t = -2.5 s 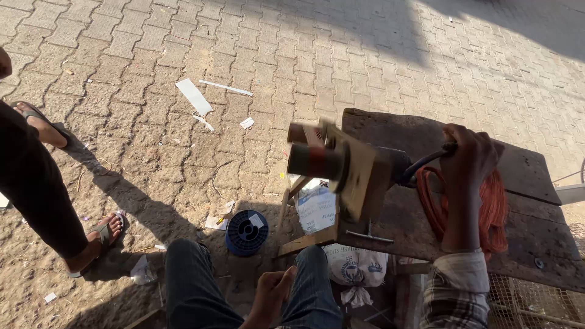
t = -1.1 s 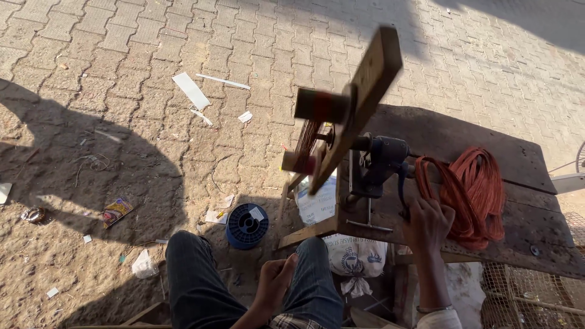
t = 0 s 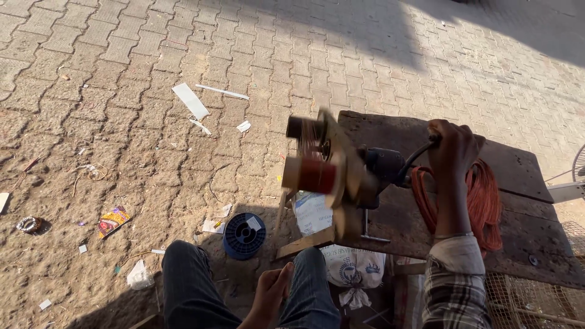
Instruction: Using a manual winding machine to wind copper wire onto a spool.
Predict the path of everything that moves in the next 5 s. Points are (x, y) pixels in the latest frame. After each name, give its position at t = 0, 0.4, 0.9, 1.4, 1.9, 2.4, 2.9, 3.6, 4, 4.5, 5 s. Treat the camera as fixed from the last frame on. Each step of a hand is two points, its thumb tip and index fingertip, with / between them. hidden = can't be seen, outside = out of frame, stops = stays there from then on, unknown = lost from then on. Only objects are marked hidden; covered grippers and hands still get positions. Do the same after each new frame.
wooden winding arm with two bobbins: (335, 169) (342, 133) (334, 160) (335, 130) (335, 134) (330, 153) (344, 168) (328, 132) (323, 161) (324, 155) (336, 172)
dark metal crank handle: (430, 144) (406, 149) (398, 182) (403, 219) (427, 185) (420, 143) (401, 177) (393, 218) (410, 202) (427, 156) (405, 151)
copper wire coil: (314, 160) (308, 146) (307, 160) (307, 125) (308, 129) (304, 143) (308, 152) (296, 141) (298, 144) (299, 141) (302, 150)
right hand: (436, 127)/(432, 128) (408, 144)/(405, 135) (388, 192)/(395, 201) (407, 222)/(408, 211) (443, 166)/(443, 164) (428, 129)/(424, 128) (394, 159)/(396, 161) (395, 226)/(398, 218) (416, 190)/(433, 185) (446, 133)/(438, 133) (402, 141)/(410, 127)

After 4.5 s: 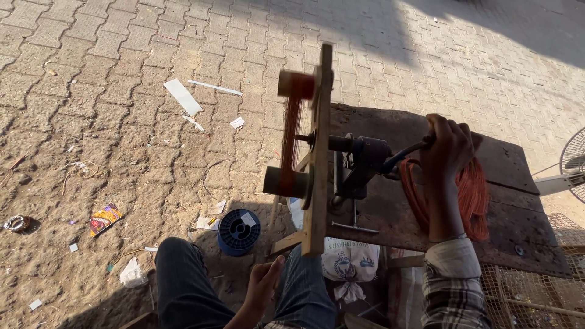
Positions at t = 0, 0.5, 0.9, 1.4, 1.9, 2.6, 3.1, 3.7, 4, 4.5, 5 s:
wooden winding arm with two bobbins: (318, 146) (330, 164) (329, 130) (332, 123) (321, 127) (326, 131) (322, 156) (316, 146) (327, 125) (312, 148) (321, 116)
dark metal crank handle: (419, 146) (398, 143) (392, 173) (383, 205) (401, 180) (408, 132) (390, 168) (382, 181) (394, 205) stops
copper wire coil: (292, 133) (297, 143) (301, 121) (294, 131) (291, 138) (297, 144) (292, 154) (290, 133) (293, 131) (284, 145) (288, 113)
left hand: (278, 258)/(269, 284) (280, 260)/(273, 285) (280, 259)/(273, 284) (277, 257)/(267, 282) (276, 260)/(270, 285) (271, 260)/(266, 289) (280, 241)/(273, 269) (278, 207)/(271, 235) (268, 219)/(265, 249) (273, 244)/(269, 275) (271, 129)/(266, 73)
right hand: (437, 124)/(429, 123) (395, 133)/(402, 119) (380, 174)/(386, 171) (384, 216)/(390, 202) (414, 166)/(430, 160) (401, 127)/(415, 108) (375, 171)/(383, 151) (361, 203)/(384, 182) (323, 219)/(350, 189) (349, 159)/(351, 155) (332, 145)/(337, 131)

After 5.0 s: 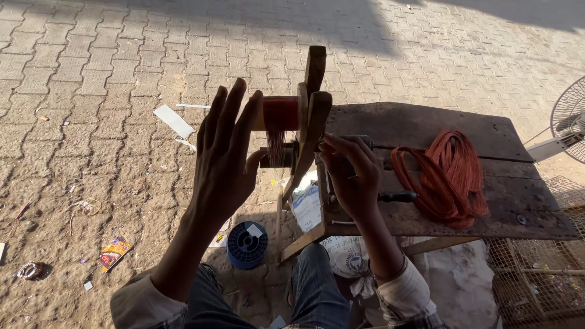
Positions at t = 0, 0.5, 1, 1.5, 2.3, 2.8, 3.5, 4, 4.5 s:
wooden winding arm with two bobbins: (309, 123) (310, 129) (309, 135) (314, 142) (312, 138) (310, 136) (312, 131) hidden hidden
copper wire coil: (277, 126) (283, 137) (283, 141) hidden hidden (286, 134) hidden hidden hidden
left hand: (264, 143)/(250, 93) (273, 163)/(289, 116) (286, 163)/(289, 131) (293, 170)/(291, 146) (294, 166)/(289, 146) (291, 159)/(290, 152) (289, 164)/(292, 144) (278, 154)/(272, 132) (270, 144)/(269, 134)
right hand: (324, 149)/(326, 135) (325, 130)/(323, 127) (342, 111)/(350, 115) (299, 163)/(294, 129) (279, 145)/(284, 136) (328, 117)/(319, 92) (240, 254)/(220, 191) (284, 142)/(284, 141) (283, 157)/(293, 167)

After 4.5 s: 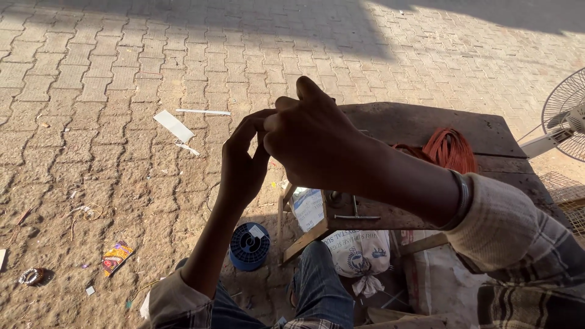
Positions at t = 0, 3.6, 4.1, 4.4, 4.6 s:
right hand: (291, 144)/(302, 154) (396, 201)/(395, 203) unknown

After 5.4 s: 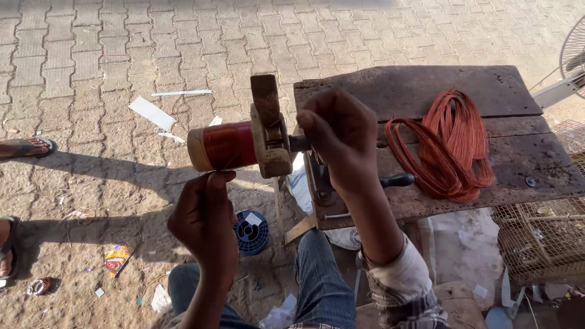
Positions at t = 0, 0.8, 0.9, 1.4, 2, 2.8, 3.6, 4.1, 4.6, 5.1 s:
wooden winding arm with two bobbins: (271, 133) (301, 130) stops
copper wire coil: (222, 148) (258, 128) (258, 128) (245, 144) (272, 294) outside outside outside outside outside
left hand: (216, 180)/(227, 179) (259, 76)/(252, 107) (254, 69)/(246, 104) (234, 73)/(236, 103) (244, 222)/(247, 255) (296, 262)/(298, 256) (292, 249)/(302, 242) (294, 253)/(306, 242) (286, 253)/(289, 253) (284, 255)/(285, 259)
right hand: (300, 126)/(303, 130) (276, 182)/(262, 181) (277, 180)/(263, 175) (261, 182)/(259, 177) (275, 256)/(268, 256) (306, 263)/(304, 255) (318, 233)/(318, 239) (307, 254)/(309, 247) (306, 253)/(305, 258) (314, 262)/(307, 270)

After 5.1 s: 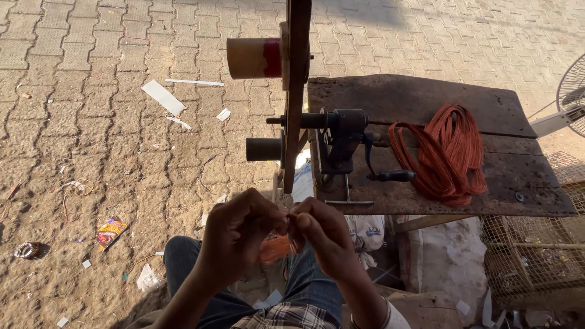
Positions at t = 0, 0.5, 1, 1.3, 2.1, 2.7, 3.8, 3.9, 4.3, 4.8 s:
wooden winding arm with two bobbins: (295, 99) (295, 99) (295, 99) (295, 99) (285, 130) (301, 93) (299, 121) (301, 108) (293, 103) (288, 94)
dark metal crank handle: (388, 175) (388, 175) (388, 175) (380, 160) (387, 153) (391, 125) (378, 139) (381, 140) (381, 175) (383, 151)
copper wire coil: (277, 245) (305, 196) (410, 138) (392, 145) stops
thin copper wire strand: hidden hidden hidden hidden (274, 198) (273, 177) (277, 133) (275, 115) (275, 113) (272, 126)
left hand: (273, 212)/(273, 215) (215, 176)/(226, 148) (231, 165)/(216, 145) (251, 144)/(256, 139) (268, 236)/(279, 257) (278, 241)/(285, 263) (286, 248)/(289, 271) stops
right hand: (301, 220)/(294, 229) (395, 231)/(377, 232) (434, 184)/(439, 179) (357, 158)/(365, 138) (373, 156)/(370, 127) (418, 74)/(416, 81) (370, 127)/(370, 116) (372, 137)/(374, 134) (378, 171)/(374, 162) (414, 125)/(413, 125)

